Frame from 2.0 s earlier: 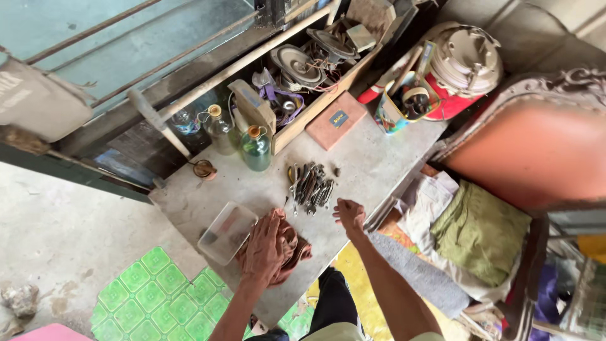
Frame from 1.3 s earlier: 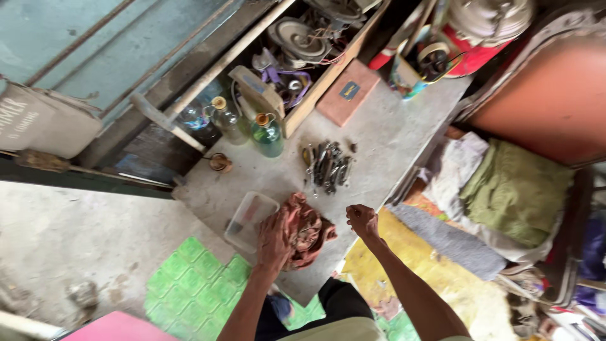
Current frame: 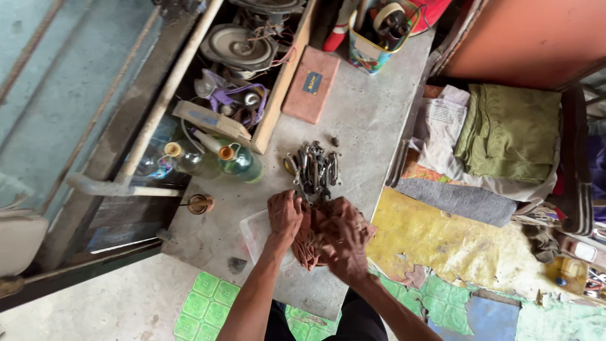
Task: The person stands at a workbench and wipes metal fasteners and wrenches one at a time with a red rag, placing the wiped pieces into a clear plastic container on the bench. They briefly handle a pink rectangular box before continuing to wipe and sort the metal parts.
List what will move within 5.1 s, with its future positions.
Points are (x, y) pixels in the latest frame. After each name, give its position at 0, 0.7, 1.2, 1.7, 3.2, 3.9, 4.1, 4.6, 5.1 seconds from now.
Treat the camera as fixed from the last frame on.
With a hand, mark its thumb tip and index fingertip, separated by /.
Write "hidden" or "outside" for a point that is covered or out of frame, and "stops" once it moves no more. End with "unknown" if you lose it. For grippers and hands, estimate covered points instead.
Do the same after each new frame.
red rag: (322, 237) (327, 236) (325, 229) (327, 228) (326, 230) (333, 228) (331, 228) (322, 232) (322, 231)
large dark hex key: hidden hidden hidden (306, 204) hidden hidden hidden (280, 188) (270, 245)
left hand: (300, 196)/(295, 189) (308, 192)/(306, 190) (319, 231)/(319, 233) (300, 232)/(304, 232) (280, 202)/(283, 202) (298, 212)/(298, 215) (292, 205)/(293, 210) (267, 175)/(266, 182) (273, 219)/(262, 229)
right hand: (322, 247)/(325, 229) (351, 228)/(347, 233) (332, 207)/(326, 205) (310, 223)/(304, 226) (309, 235)/(303, 234) (305, 225)/(303, 209) (310, 230)/(311, 216) (336, 237)/(337, 229) (328, 245)/(329, 225)

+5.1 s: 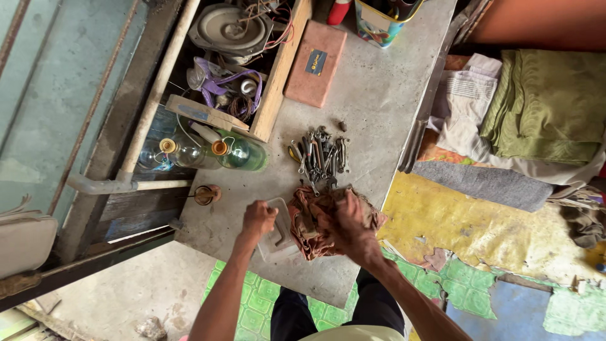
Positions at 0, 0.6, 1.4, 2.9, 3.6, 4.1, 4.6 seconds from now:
red rag: (329, 221) (334, 232) (333, 233) (337, 235) (338, 238) (336, 228) (334, 236)
left hand: (281, 206)/(272, 216) (283, 211)/(275, 205) (305, 155)/(308, 145) (310, 197)/(313, 196) (325, 206)/(327, 208) (332, 227)/(328, 212) (320, 229)/(322, 226)
right hand: (335, 235)/(336, 214) (351, 240)/(357, 208) (343, 217)/(342, 216) (326, 220)/(325, 206) (341, 221)/(335, 218) (334, 216)/(336, 215) (330, 224)/(327, 213)

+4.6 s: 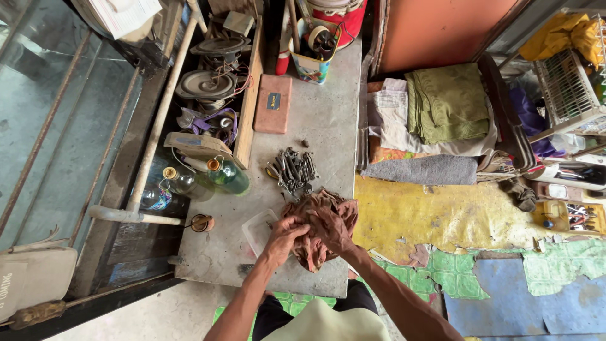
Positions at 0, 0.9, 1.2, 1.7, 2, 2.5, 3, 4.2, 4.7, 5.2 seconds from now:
dark metal tool with silver tip: hidden hidden hidden hidden hidden hidden (329, 204) (318, 205) (309, 206) (293, 220)
left hand: (307, 226)/(308, 225) (283, 233)/(283, 230) (265, 234)/(262, 234) (278, 237)/(277, 247) (294, 203)/(287, 210) (300, 180)/(293, 188) (325, 234)/(322, 234) (318, 237)/(317, 238) (316, 237)/(321, 245) (292, 219)/(295, 217)
right hand: (314, 216)/(309, 209) (315, 224)/(314, 217) (331, 221)/(330, 208) (342, 227)/(347, 221) (343, 230)/(346, 226) (343, 243)/(343, 240) (334, 206)/(334, 213) (323, 224)/(319, 226) (315, 226)/(312, 231) (311, 242)/(309, 245)

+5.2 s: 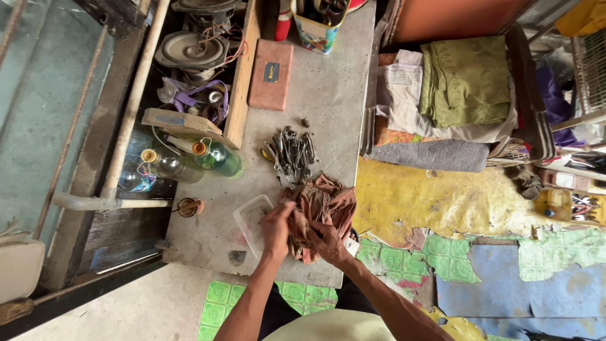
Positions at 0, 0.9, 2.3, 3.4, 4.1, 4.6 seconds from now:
dark metal tool with silver tip: (288, 207) (260, 228) (251, 221) hidden hidden hidden
metal pliers: hidden hidden hidden hidden (276, 181) (292, 198)
left hand: (288, 205)/(291, 203) (262, 216)/(256, 216) (277, 221)/(269, 225) (285, 157)/(277, 158) (281, 150)/(278, 156) (291, 191)/(290, 194)
right hand: (307, 230)/(305, 232) (330, 218)/(330, 209) (330, 220)/(331, 208) (327, 222)/(328, 209) (329, 224)/(331, 221) (325, 201)/(320, 208)

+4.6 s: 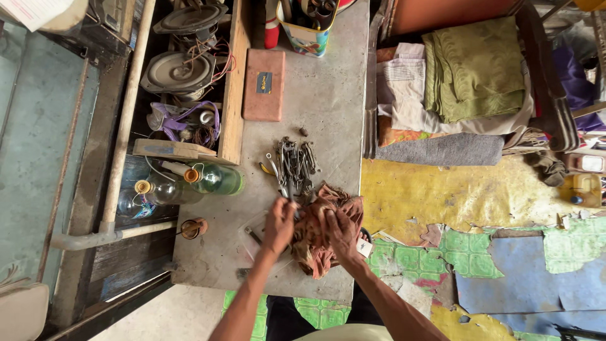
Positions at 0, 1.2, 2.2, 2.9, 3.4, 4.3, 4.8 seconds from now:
metal pliers: (295, 210) hidden hidden (306, 256) (309, 252) (302, 220) (283, 216)
left hand: (294, 204)/(294, 206) (306, 240)/(301, 232) (307, 238)/(307, 245) (314, 248)/(314, 262) (315, 243)/(319, 249) (300, 224)/(299, 235) (276, 216)/(282, 221)
right hand: (330, 212)/(326, 218) (317, 208)/(319, 218) (312, 221)/(317, 223) (311, 222)/(321, 234) (326, 202)/(324, 218) (306, 226)/(310, 211) (309, 234)/(306, 229)

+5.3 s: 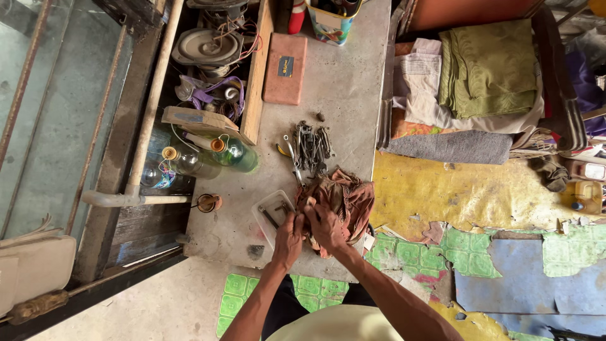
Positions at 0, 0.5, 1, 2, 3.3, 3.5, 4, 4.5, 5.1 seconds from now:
metal pliers: (281, 209) (264, 222) (269, 218) (274, 215) (274, 215) (274, 215) (274, 215) (274, 215) hidden
silver combination wrench: (293, 158) (293, 158) (293, 158) (291, 160) (332, 209) (333, 211) (318, 189) (286, 197) (278, 213)
left hand: (302, 217)/(303, 220) (263, 222)/(269, 227) (274, 219)/(272, 218) (302, 186)/(292, 191) (325, 242)/(325, 239) (328, 244)/(330, 246) (316, 233)/(319, 239) (291, 201)/(295, 202) (283, 215)/(284, 219)
right hand: (307, 207)/(310, 205) (330, 206)/(327, 207) (332, 217)/(337, 193) (336, 227)/(338, 219) (334, 194)/(331, 194) (335, 190)/(332, 188) (322, 210)/(322, 213) (313, 226)/(319, 232) (340, 214)/(338, 204)

